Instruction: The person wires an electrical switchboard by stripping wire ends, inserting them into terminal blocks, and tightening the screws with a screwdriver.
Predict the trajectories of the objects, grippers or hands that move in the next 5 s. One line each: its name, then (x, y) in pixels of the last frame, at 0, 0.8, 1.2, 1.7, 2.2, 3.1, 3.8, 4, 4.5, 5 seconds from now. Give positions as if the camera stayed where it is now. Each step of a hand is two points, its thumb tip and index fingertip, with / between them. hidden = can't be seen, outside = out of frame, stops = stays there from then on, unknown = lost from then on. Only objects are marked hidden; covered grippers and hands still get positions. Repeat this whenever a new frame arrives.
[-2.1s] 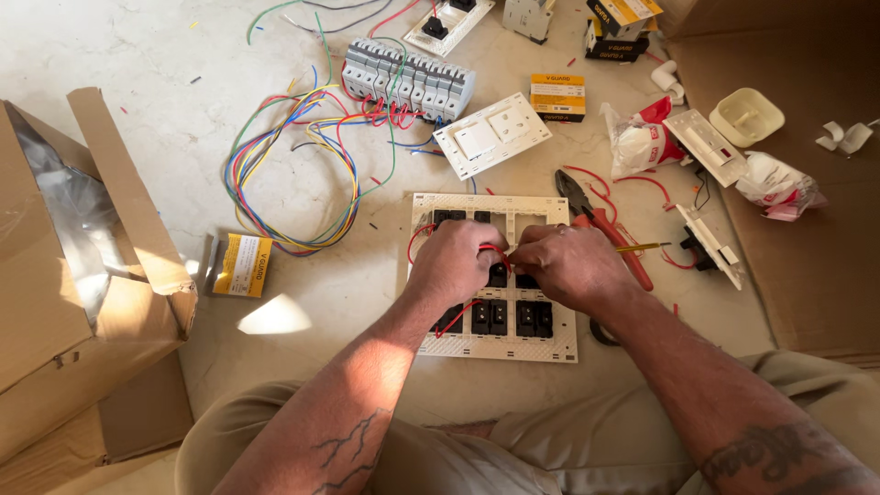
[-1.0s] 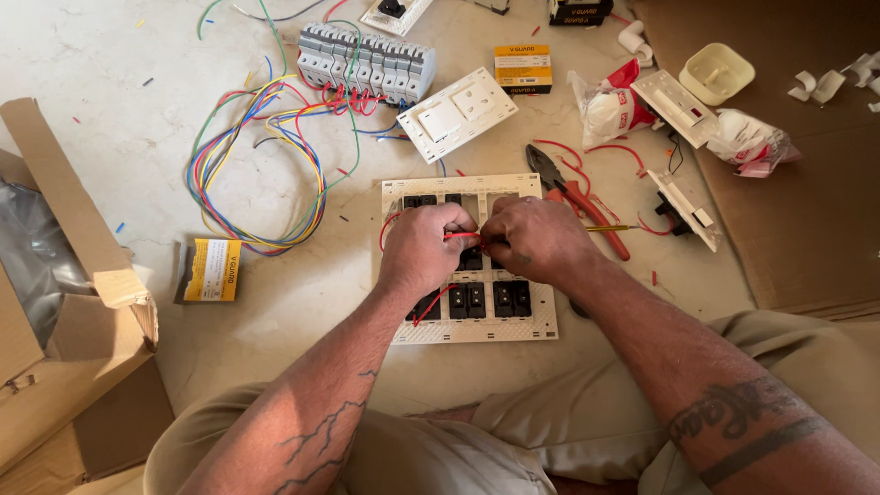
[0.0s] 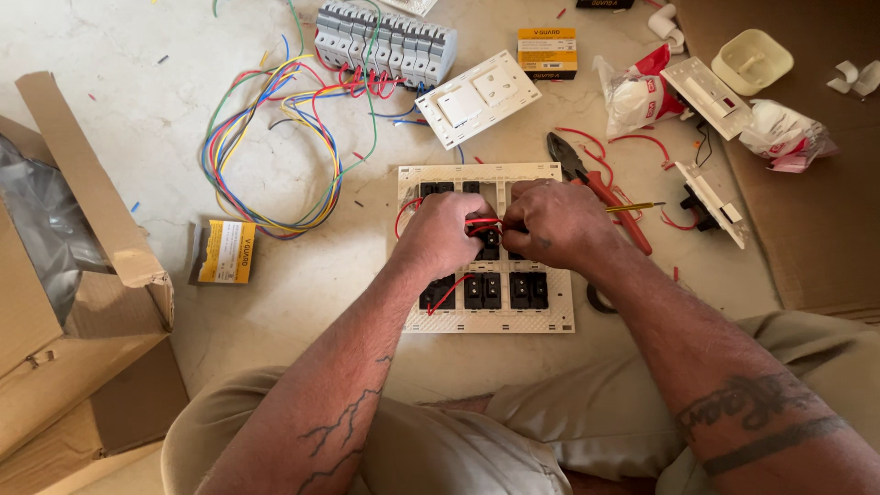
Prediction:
large white switchboard panel: (484, 249) (484, 249) (484, 249) (484, 249) (484, 249) (475, 247) (470, 245) stops
yellow screwdriver: (616, 209) (614, 213) (611, 209) (608, 214) (621, 225) (608, 242) (568, 207) (570, 184) (533, 204) (573, 228)
short red wire: (483, 223) (483, 220) (485, 231) (484, 225) (482, 221) (466, 210) (457, 197) (462, 198) (454, 199) (465, 197)
left hand: (476, 240)/(486, 221) (472, 240)/(486, 220) (473, 239)/(485, 223) (474, 236)/(485, 219) (472, 236)/(487, 221) (471, 219)/(468, 209) (472, 204)/(469, 191) (464, 203)/(470, 200) (469, 208)/(473, 198) (472, 206)/(476, 202)
right hand: (513, 238)/(518, 234) (510, 235)/(512, 234) (514, 250)/(516, 243) (505, 240)/(507, 232) (505, 239)/(506, 232) (491, 228)/(494, 216) (540, 173)/(550, 140) (545, 136)/(563, 134) (516, 227)/(540, 195) (516, 232)/(528, 209)

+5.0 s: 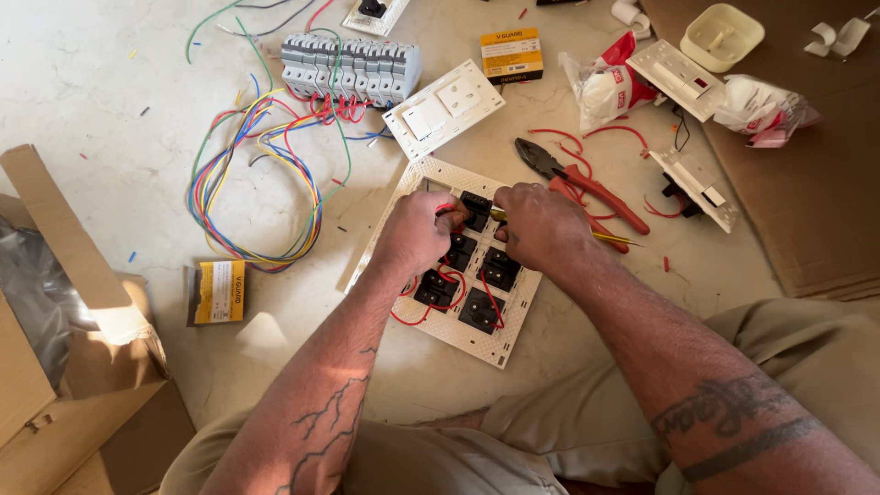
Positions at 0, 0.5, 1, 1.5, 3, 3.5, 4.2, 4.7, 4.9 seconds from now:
yellow screwdriver: (557, 227) (502, 185) (470, 196) (472, 198) hidden hidden hidden hidden hidden
short red wire: (445, 209) (451, 211) (453, 207) (459, 207) (453, 205) (457, 214) (461, 239) stops
left hand: (453, 217)/(457, 212) (465, 221)/(462, 219) (466, 221)/(463, 215) (470, 221)/(465, 219) (469, 218)/(469, 218) (463, 212)/(463, 208) (470, 206)/(471, 211) (470, 207)/(470, 192) (466, 212)/(469, 206)
right hand: (500, 238)/(510, 213) (500, 207)/(504, 187) (464, 193)/(473, 161) (468, 195)/(465, 165) (463, 229)/(442, 200) (473, 227)/(467, 220) (472, 248)/(464, 221) (448, 222)/(436, 216) (472, 247)/(461, 219)

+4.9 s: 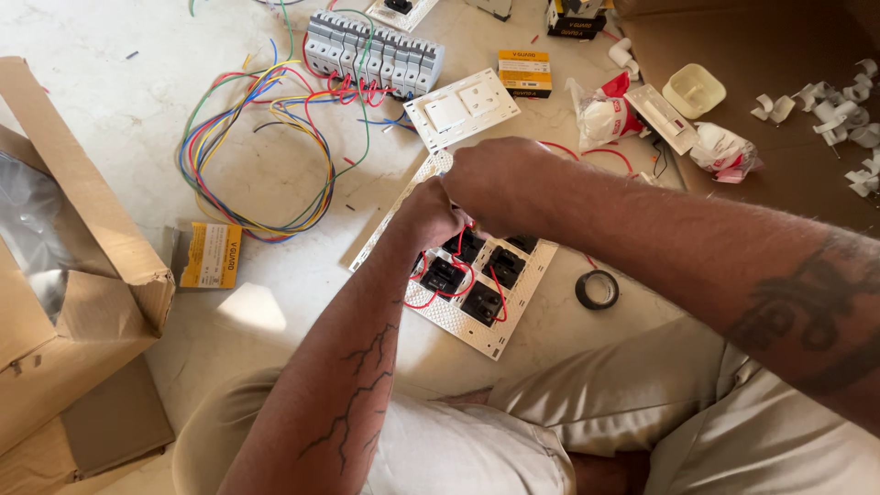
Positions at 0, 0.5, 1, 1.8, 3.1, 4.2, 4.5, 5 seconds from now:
yellow screwdriver: hidden hidden hidden hidden hidden (474, 202) (478, 208) (484, 218)
short red wire: (461, 237) (461, 238) (459, 238) (457, 236) (461, 231) (466, 205) (466, 225) (492, 220)
left hand: (469, 209)/(471, 204) (477, 204)/(471, 193) (479, 209)/(472, 194) (480, 203)/(474, 189) (468, 210)/(462, 201) (480, 217)/(450, 211) (473, 217)/(447, 209) (451, 179)/(398, 172)
right hand: (488, 236)/(478, 210) (469, 211)/(460, 200) (482, 219)/(464, 209) (487, 213)/(471, 206) (482, 210)/(470, 203) (493, 217)/(509, 205) (510, 217)/(497, 214) (505, 224)/(504, 209)

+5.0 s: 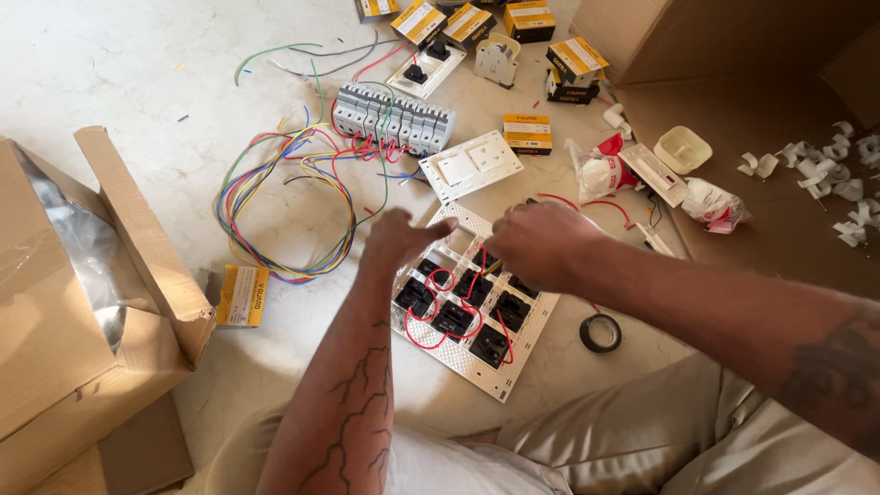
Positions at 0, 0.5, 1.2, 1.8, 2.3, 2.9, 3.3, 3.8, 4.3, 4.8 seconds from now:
large white switchboard panel: (465, 300) (467, 288) (471, 280) (470, 278) (471, 274) (469, 275) (470, 274) (465, 272) stops
yellow screwdriver: (492, 265) (509, 275) (525, 273) (524, 274) (524, 272) (522, 269) (528, 272) (510, 270) (511, 267) (603, 215)
left hand: (462, 229)/(413, 222) (460, 243)/(422, 230) (466, 234)/(435, 215) (467, 233)/(436, 211) (465, 232)/(437, 211) (464, 231)/(437, 210) (465, 231)/(441, 212) (460, 230)/(436, 206) (457, 230)/(432, 212) (456, 225)/(437, 194)
right hand: (512, 271)/(511, 258) (550, 280)/(552, 266) (582, 295)/(576, 287) (569, 293)/(573, 285) (569, 286)/(567, 267) (566, 290)/(559, 269) (543, 279)/(576, 290) (558, 286)/(554, 272) (554, 285)/(555, 288) (620, 242)/(629, 226)

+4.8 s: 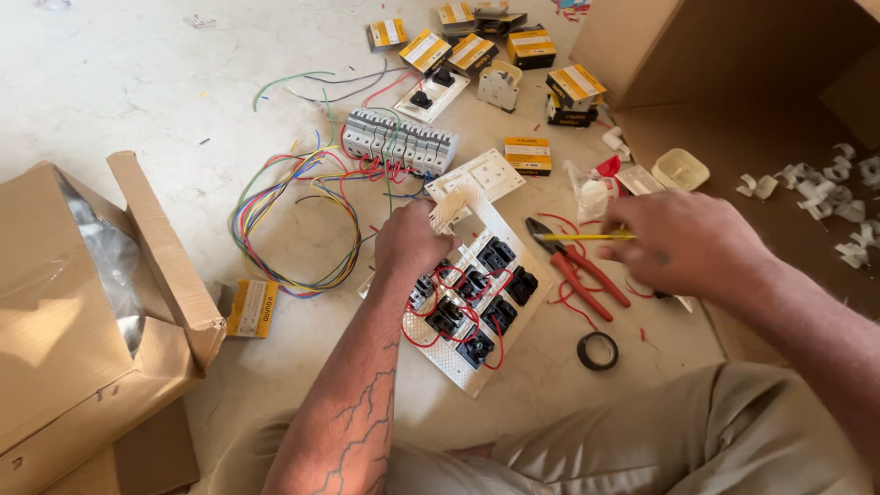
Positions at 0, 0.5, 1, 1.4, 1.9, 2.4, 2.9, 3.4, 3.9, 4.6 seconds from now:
large white switchboard panel: (462, 287) (460, 291) (481, 295) (474, 265) (472, 287) stops
yellow screwdriver: (598, 237) (567, 234) (550, 243) (555, 241) (538, 260) (552, 231) (531, 230) (505, 241) (584, 216) (573, 260)
short red wire: (461, 279) (461, 279) (461, 279) (461, 279) (461, 279) (461, 279) (495, 242) (503, 243) (489, 237) (493, 250)
short red wire: hidden hidden hidden hidden hidden hidden hidden hidden (546, 213) (568, 243)
left hand: (457, 244)/(440, 214) (456, 241)/(446, 208) (451, 203)/(418, 184) (414, 208)/(401, 243) (425, 234)/(396, 257) (438, 228)/(411, 230) (477, 262)/(470, 253) (499, 266)/(503, 268) (484, 256)/(490, 258) (494, 269)/(489, 281)
right hand: (614, 263)/(624, 247) (564, 258)/(571, 256) (536, 260)/(535, 272) (539, 263)/(540, 272) (536, 285)/(540, 293) (550, 251)/(553, 247) (530, 248)/(533, 243) (508, 256)/(507, 254) (543, 227)/(544, 237) (594, 291)/(597, 285)

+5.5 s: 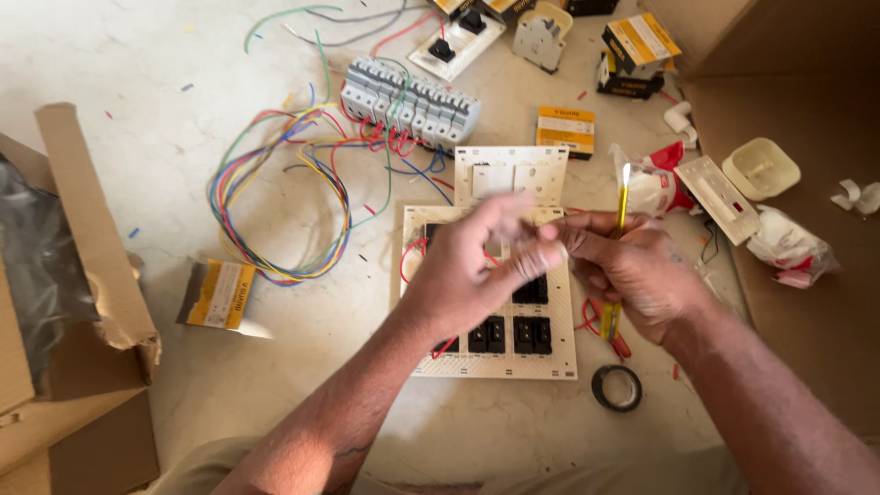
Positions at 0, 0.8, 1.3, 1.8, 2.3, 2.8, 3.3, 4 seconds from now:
yellow screwdriver: (617, 247) (591, 222) (555, 247) (621, 191) (595, 233) (615, 228) (628, 213) (615, 197)
short red wire: (561, 230) (545, 224) (505, 232) (586, 284) (516, 234) (546, 258) (506, 220) (532, 209)
left hand: (545, 249)/(526, 208) (524, 232)/(529, 267) (493, 225)/(507, 262) (542, 277)/(545, 307) (501, 236)/(506, 264) (522, 263)/(527, 275) (485, 229)/(491, 251) (489, 253)/(498, 247)
right hand: (549, 233)/(544, 240) (571, 222)/(560, 208) (525, 250)/(519, 216) (603, 192)/(584, 187) (537, 234)/(530, 243) (555, 230)/(567, 255) (550, 244)/(551, 200) (582, 200)/(582, 196)

